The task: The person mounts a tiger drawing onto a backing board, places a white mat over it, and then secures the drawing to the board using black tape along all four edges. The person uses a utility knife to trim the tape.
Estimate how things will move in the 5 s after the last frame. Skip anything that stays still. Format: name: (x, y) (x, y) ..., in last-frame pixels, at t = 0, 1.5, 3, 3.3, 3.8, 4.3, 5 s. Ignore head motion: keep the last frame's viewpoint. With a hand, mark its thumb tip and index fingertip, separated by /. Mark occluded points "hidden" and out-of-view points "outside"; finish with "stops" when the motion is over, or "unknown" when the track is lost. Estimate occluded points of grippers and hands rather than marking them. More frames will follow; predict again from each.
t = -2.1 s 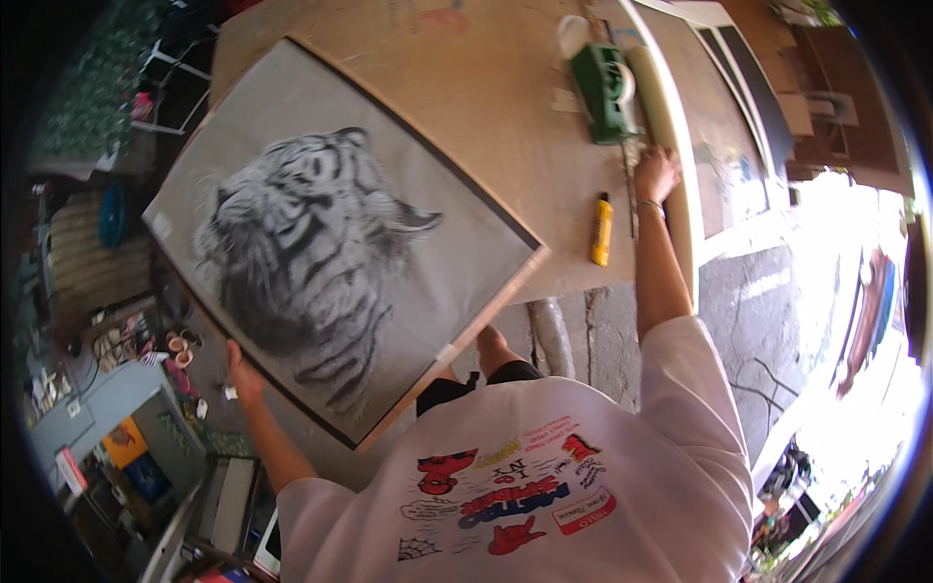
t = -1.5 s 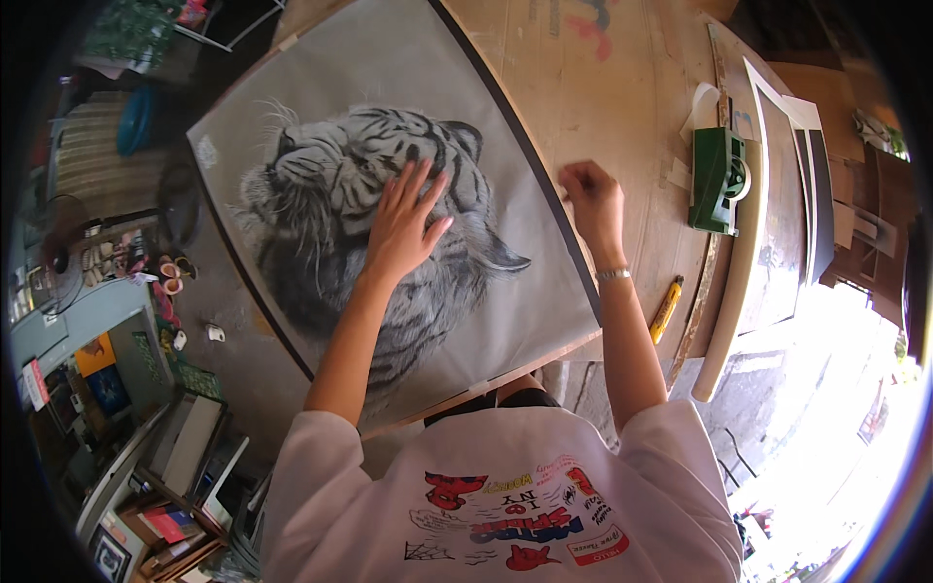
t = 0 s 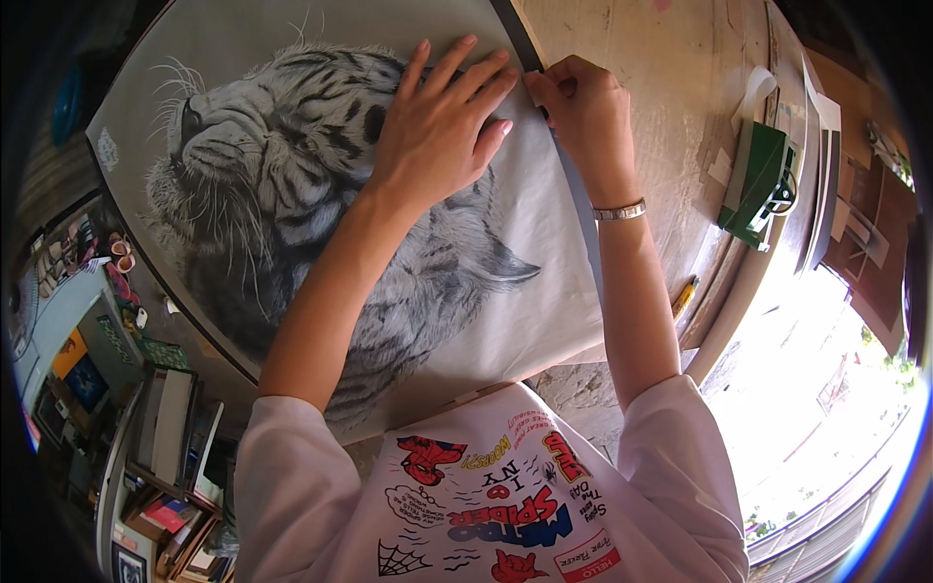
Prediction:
small piece of masking tape: (539, 111) (529, 95) stops
left hand: (506, 121)/(510, 76) (519, 78)/(532, 71) (547, 66)/(543, 67) (549, 66)/(546, 66) (549, 64)/(544, 64) (551, 64)/(545, 65) (554, 57)/(564, 51)
right hand: (532, 78)/(548, 91) (543, 111)/(558, 102) (535, 86)/(548, 97) (540, 89)/(548, 99) stops

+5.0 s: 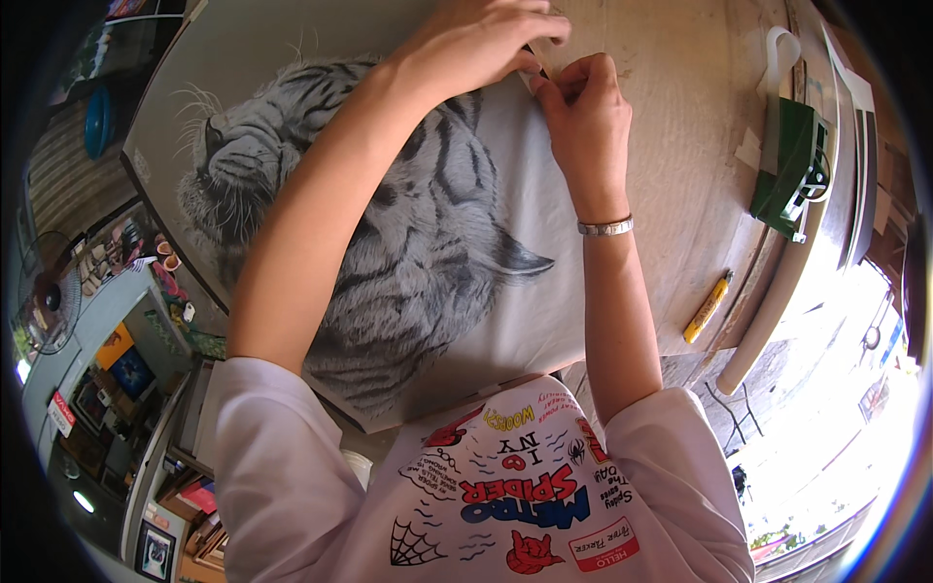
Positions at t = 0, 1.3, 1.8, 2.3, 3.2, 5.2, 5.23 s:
tiger drawing on backing board: (364, 204) (364, 204) (370, 181) (375, 156) (371, 136) (393, 141) (393, 141)
small piece of masking tape: (526, 80) (528, 71) (529, 54) (524, 12) (245, 3) (198, 202) (198, 202)
left hand: (544, 45)/(553, 37) (408, 68)/(403, 29) (204, 260)/(214, 249) (187, 182)/(203, 165) (343, 326)/(359, 319) (419, 340)/(412, 324) (405, 334)/(395, 316)
right hand: (541, 83)/(562, 85) (578, 129)/(606, 135) (531, 371)/(525, 362) (504, 349)/(520, 311) (675, 24)/(673, 17) (767, 184)/(754, 176) (768, 185)/(756, 177)

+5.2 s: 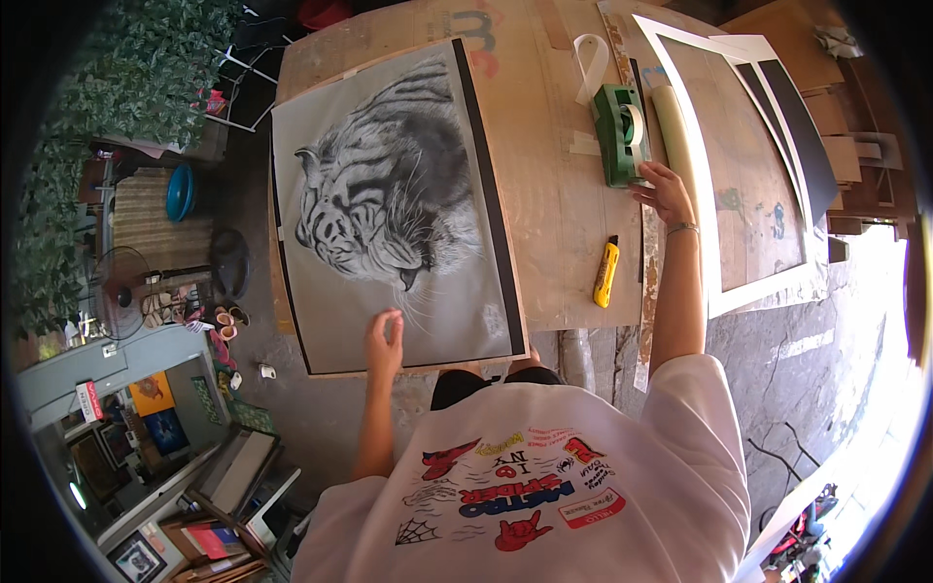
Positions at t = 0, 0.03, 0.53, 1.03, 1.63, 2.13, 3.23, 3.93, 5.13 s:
small piece of masking tape: hidden hidden hidden (508, 194) (490, 172) stops
left hand: (406, 322)/(404, 316) (397, 318)/(393, 310) (406, 276)/(396, 250) (469, 196)/(471, 163) unknown
right hand: (640, 163)/(634, 166) (641, 164)/(635, 166) (657, 202)/(659, 203) (512, 180)/(514, 181) (496, 168)/(500, 175) (494, 166)/(500, 174) (496, 189)/(509, 191) (492, 173)/(498, 177) (494, 171)/(501, 179)

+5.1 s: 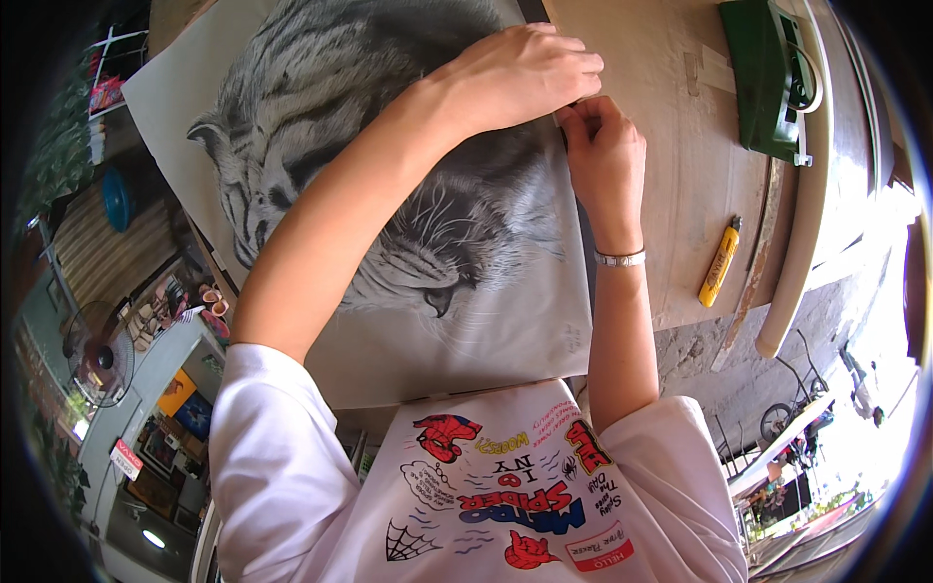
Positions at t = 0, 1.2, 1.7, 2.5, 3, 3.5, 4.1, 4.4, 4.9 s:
small piece of masking tape: (215, 260) (215, 260) (215, 260) (215, 260) (215, 260) (215, 260) (215, 260) (220, 237) (217, 246)
small piece of masking tape: (558, 117) (560, 116) (559, 114) (563, 102) (565, 95) (563, 97) (550, 81) (555, 71) (564, 55)
left hand: (568, 90)/(564, 89) (566, 87)/(563, 87) (566, 91)/(564, 85) (576, 129)/(570, 97) (507, 270)/(504, 248) (509, 275)/(509, 252) (375, 374)/(360, 363) (332, 377)/(330, 371) (347, 371)/(347, 363)
right hand: (563, 109)/(574, 121) (564, 110)/(575, 122) (562, 111)/(581, 121) (572, 88)/(606, 96) (566, 100)/(611, 96) (553, 82)/(599, 73) (638, 225)/(652, 226) (615, 326)/(611, 325) (645, 297)/(645, 292)

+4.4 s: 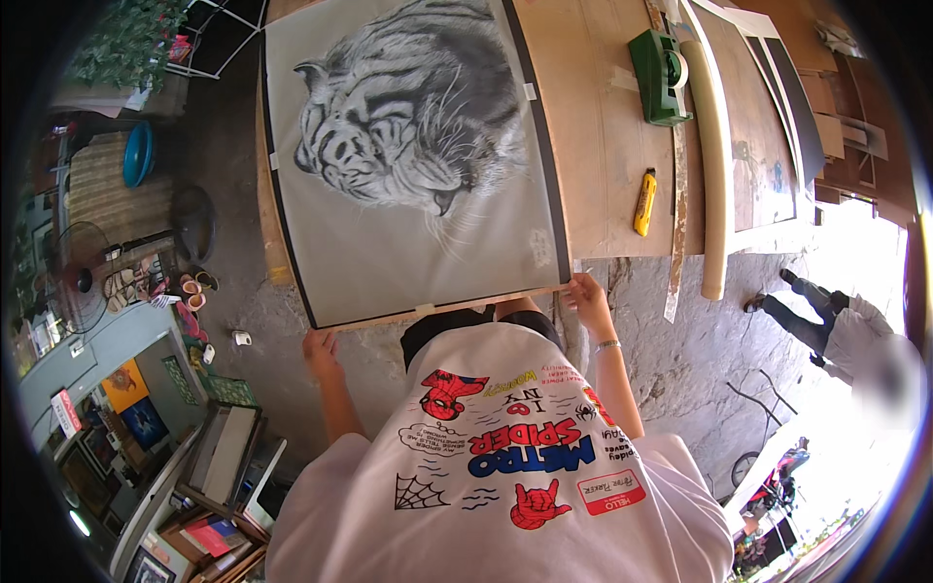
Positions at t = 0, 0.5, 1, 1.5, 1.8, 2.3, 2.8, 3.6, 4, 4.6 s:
small piece of masking tape: (529, 90) (534, 73) stops
small piece of masking tape: hidden hidden hidden hidden hidden (671, 158) (591, 251) (569, 252) stops
left hand: (313, 331)/(311, 330) (331, 322)/(332, 318) (386, 273)/(378, 252) (462, 224)/(465, 191) (494, 250)/(503, 212) (491, 246)/(502, 212) (540, 259)/(562, 239) (545, 264)/(562, 257) stops
right hand: (571, 279)/(568, 282) (593, 252)/(593, 251) (450, 281)/(451, 253) (669, 195)/(668, 194) (675, 133)/(666, 133) (680, 160)/(685, 158) (599, 254)/(600, 249) (575, 254)/(576, 256) (572, 251)/(576, 254) (566, 255)/(587, 264)

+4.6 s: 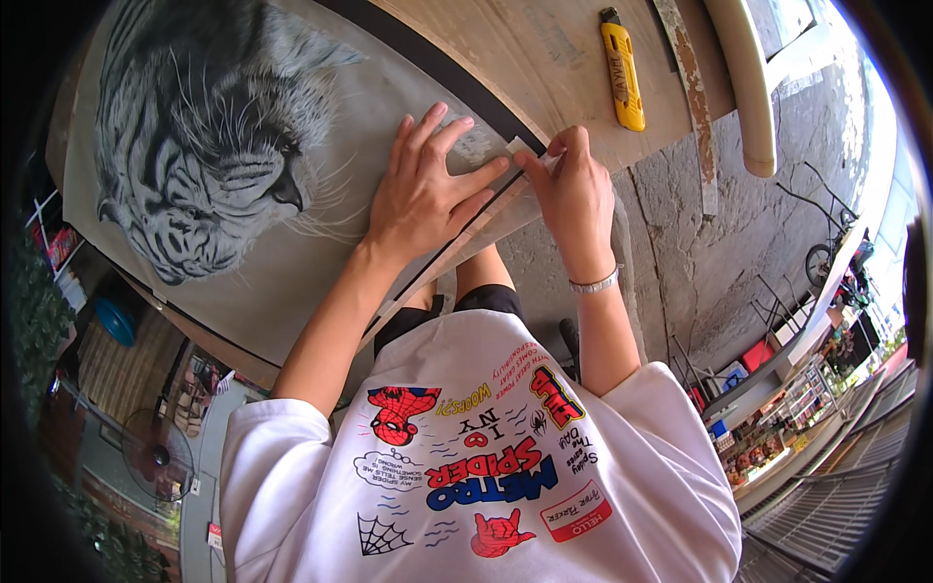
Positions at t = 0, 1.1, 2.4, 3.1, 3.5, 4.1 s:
left hand: (489, 189)/(504, 162) (506, 157)/(523, 138) (520, 148)/(525, 138) (524, 149)/(516, 144) (526, 150)/(515, 145) (518, 147)/(510, 147)
right hand: (518, 156)/(557, 153) (531, 177)/(550, 152) (524, 166)/(532, 162) (528, 160)/(537, 163) (528, 162)/(537, 163) (525, 165)/(544, 154)

